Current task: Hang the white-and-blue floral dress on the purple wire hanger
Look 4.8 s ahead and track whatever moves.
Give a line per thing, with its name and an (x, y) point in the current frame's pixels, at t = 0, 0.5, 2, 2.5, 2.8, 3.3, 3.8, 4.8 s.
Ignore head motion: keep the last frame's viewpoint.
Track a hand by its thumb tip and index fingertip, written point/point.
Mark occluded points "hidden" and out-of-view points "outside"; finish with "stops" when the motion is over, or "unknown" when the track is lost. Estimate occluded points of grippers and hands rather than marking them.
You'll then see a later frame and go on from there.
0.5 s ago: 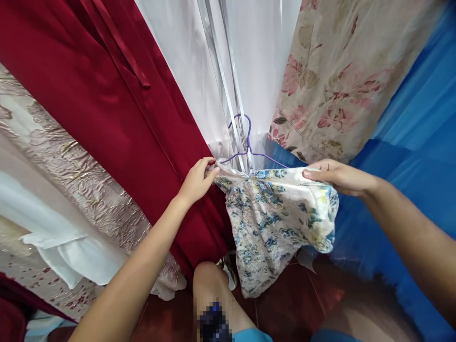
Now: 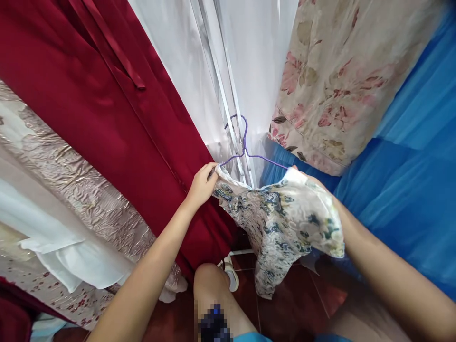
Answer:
white-and-blue floral dress: (281, 223) (267, 216) hidden hidden (245, 237) (239, 227) (240, 230) (243, 214)
purple wire hanger: (247, 161) (247, 161) hidden hidden (233, 168) stops
left hand: (218, 172)/(223, 168) (201, 182)/(202, 181) unknown
right hand: (292, 181)/(286, 187) (319, 188)/(297, 184) unknown

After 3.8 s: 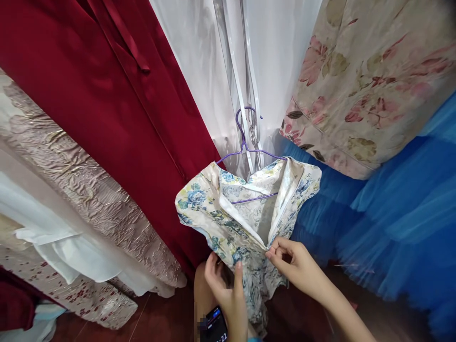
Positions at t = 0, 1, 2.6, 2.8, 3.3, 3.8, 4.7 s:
white-and-blue floral dress: (246, 233) (251, 217) (281, 234) (288, 248) (326, 314) (336, 295) (268, 216)
left hand: (239, 266)/(215, 255) (266, 260)/(278, 256) (227, 209)/(230, 211) (246, 216)/(251, 222) (329, 276)/(334, 272) (296, 297)/(294, 279) (210, 210)/(207, 211)
right hand: (267, 252)/(274, 263) (255, 179)/(254, 192) (279, 224)/(282, 237) (285, 238)/(291, 253) (317, 250)/(297, 277) (342, 261)/(347, 272) (290, 165)/(292, 171)

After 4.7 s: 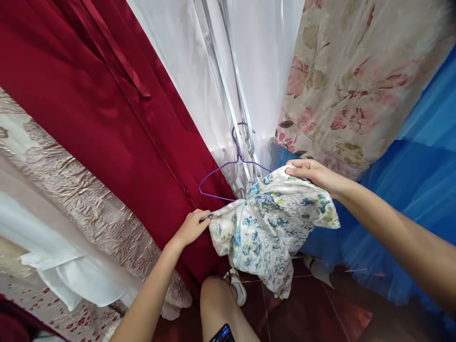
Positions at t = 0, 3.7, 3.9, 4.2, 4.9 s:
white-and-blue floral dress: (269, 223) (266, 237) (265, 237) (264, 243) (256, 245)
left hand: (213, 221)/(210, 222) (263, 280)/(252, 267) unknown
right hand: (285, 173)/(288, 178) (289, 265)/(293, 278) (289, 266)/(294, 281) (295, 270)/(300, 289) (287, 277)/(297, 297)

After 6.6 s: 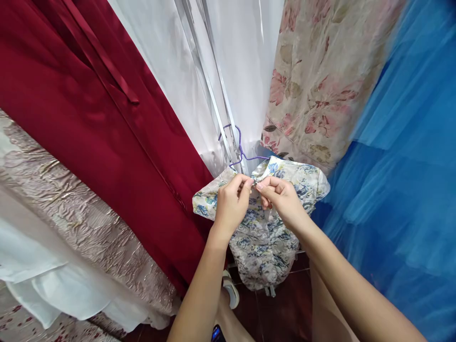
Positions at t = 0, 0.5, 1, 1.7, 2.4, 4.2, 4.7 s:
white-and-blue floral dress: (262, 223) (254, 203) (276, 219) (280, 213) (291, 246) (257, 270) (276, 223)
left hand: (254, 182)/(256, 186) (176, 191)/(181, 195) (218, 224)/(220, 224) (264, 235)/(270, 240) (272, 243)/(278, 248) (197, 230)/(196, 229) (217, 200)/(221, 198)
right hand: (255, 184)/(259, 193) (256, 208)/(262, 217) (278, 221)/(282, 232) (282, 233)/(290, 247) (287, 258)/(292, 267) (311, 268)/(272, 259) (307, 181)/(296, 183)

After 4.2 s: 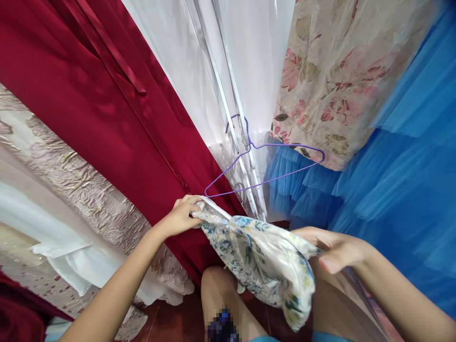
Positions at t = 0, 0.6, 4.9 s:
white-and-blue floral dress: (264, 261) (284, 217) (269, 245)
left hand: (205, 220)/(205, 219) (224, 192)/(229, 190) (210, 258)/(225, 243)
right hand: (321, 265)/(280, 252) (321, 173)/(308, 176) (327, 269)/(317, 264)

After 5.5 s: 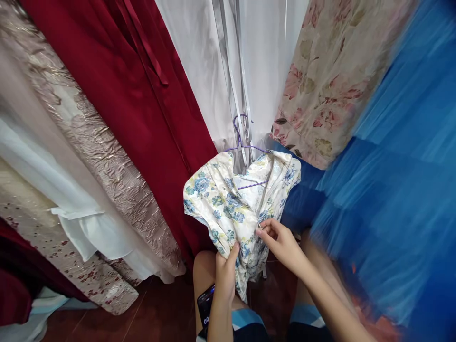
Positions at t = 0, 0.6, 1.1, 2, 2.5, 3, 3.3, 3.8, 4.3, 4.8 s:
white-and-blue floral dress: (241, 211) (246, 215) (253, 208) (253, 213) (249, 194) (271, 208) (262, 226) (279, 252) (310, 238) (264, 208)
left hand: (238, 242)/(233, 232) (242, 240)/(231, 228) (266, 240)/(267, 245) (243, 167)/(245, 160) (193, 151)/(197, 155) unknown
right hand: (260, 230)/(261, 230) (264, 234)/(267, 242) (263, 202)/(268, 209) (254, 164)/(255, 169) (254, 185)/(258, 192) (266, 208)/(269, 214) (270, 227)/(275, 232) (278, 225)/(272, 227) (304, 192)/(302, 195) (262, 148)/(264, 155)

